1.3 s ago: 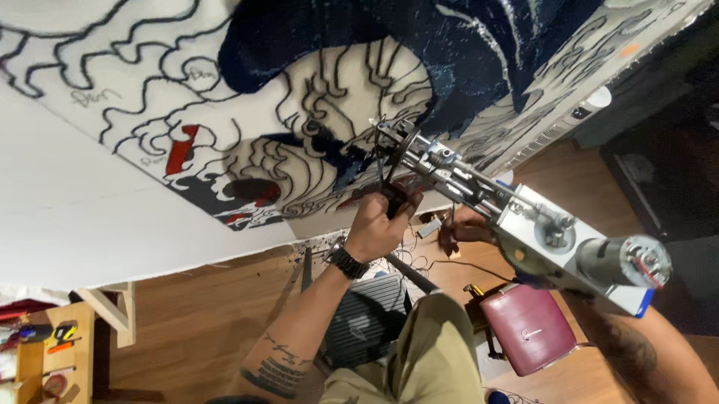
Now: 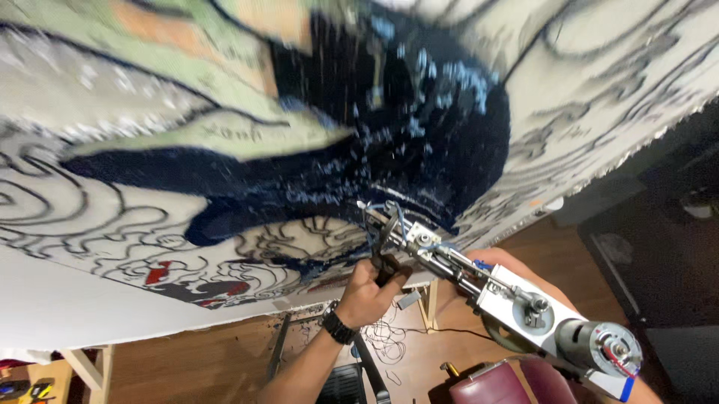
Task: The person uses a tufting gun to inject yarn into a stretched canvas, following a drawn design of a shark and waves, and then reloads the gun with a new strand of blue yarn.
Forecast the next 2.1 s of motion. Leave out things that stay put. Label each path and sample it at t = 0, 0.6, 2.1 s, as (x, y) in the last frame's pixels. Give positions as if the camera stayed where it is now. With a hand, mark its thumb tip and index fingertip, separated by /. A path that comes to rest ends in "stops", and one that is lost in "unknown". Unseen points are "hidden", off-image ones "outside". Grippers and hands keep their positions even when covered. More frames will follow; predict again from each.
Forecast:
silver tufting gun: (506, 297) (531, 295) (566, 349)
left hand: (406, 273)/(406, 282) (421, 280)/(408, 265) (467, 309)/(442, 302)
right hand: (486, 293)/(470, 258) (508, 241)/(495, 258) (485, 240)/(452, 228)

